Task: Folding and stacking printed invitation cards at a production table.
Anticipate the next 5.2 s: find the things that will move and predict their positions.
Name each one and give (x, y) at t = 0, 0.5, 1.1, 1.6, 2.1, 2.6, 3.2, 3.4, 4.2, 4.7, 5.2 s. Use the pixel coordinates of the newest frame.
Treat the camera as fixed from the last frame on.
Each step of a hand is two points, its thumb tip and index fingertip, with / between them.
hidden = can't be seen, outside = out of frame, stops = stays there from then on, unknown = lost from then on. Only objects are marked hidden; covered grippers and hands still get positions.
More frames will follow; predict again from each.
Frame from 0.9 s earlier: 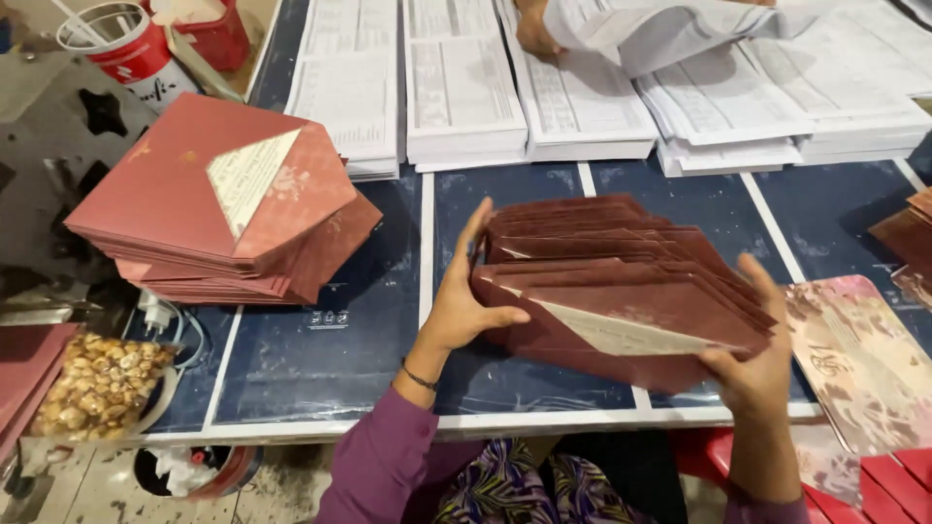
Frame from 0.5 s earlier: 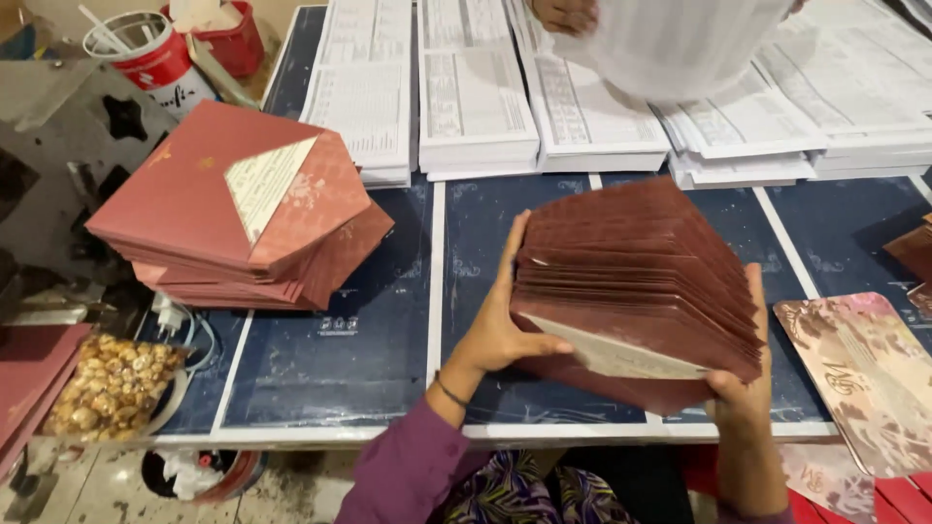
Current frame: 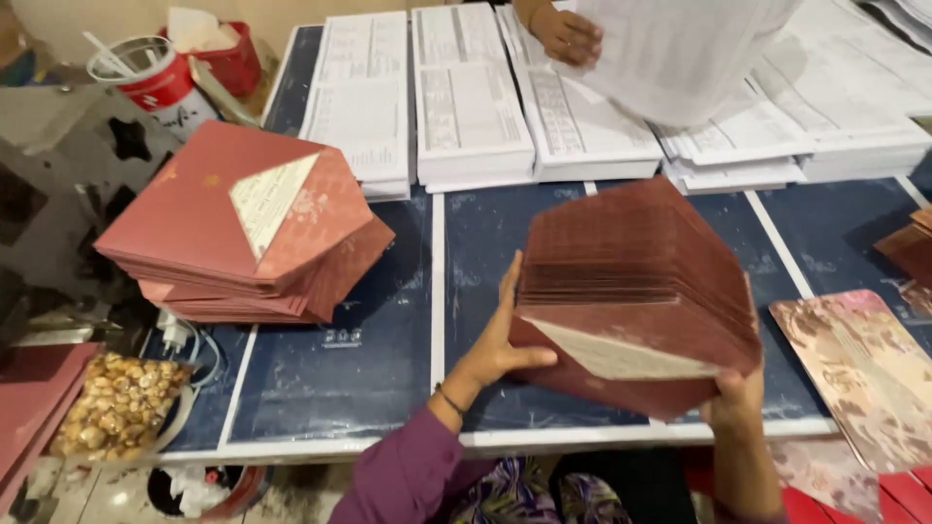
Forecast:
bundle of dark red invitation envelopes: (635, 303) (631, 320) (636, 325) (628, 321) (582, 301) (545, 288) (219, 89) (240, 110) (260, 129) (173, 133) (166, 150)
left hand: (554, 349)/(519, 250) (543, 333)/(513, 244) (561, 347)/(528, 247) (550, 358)/(542, 295) (509, 326)/(503, 237) (466, 338)/(449, 273) (100, 37)/(127, 95) (93, 137)/(151, 161) (157, 330)/(166, 278) (155, 211)/(139, 210) (174, 209)/(149, 240)
right hand: (730, 370)/(741, 287) (740, 378)/(758, 277) (689, 351)/(773, 198) (669, 342)/(690, 351) (667, 340)/(660, 309) (636, 324)/(642, 300) (384, 113)/(387, 112) (375, 58)/(391, 64) (390, 152)/(377, 122) (288, 66)/(292, 64) (223, 117)/(277, 88)

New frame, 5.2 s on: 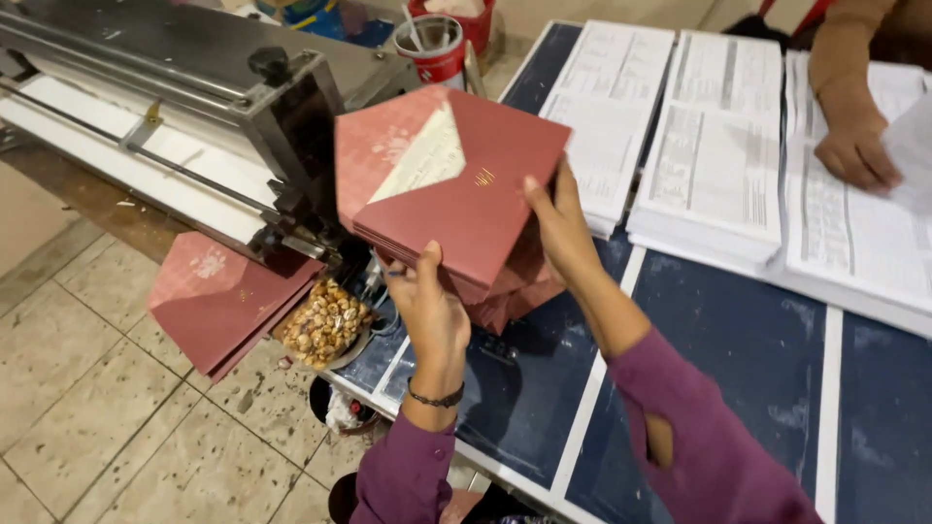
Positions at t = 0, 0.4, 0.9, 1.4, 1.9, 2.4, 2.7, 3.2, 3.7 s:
bundle of dark red invitation envelopes: (449, 182) (438, 201) (438, 201) hidden hidden hidden hidden hidden hidden
left hand: (432, 231)/(398, 243) (403, 270)/(390, 284) (391, 335)/(387, 320) outside outside outside outside outside outside
right hand: (508, 171)/(550, 144) (616, 288)/(626, 248) outside outside outside outside outside outside outside

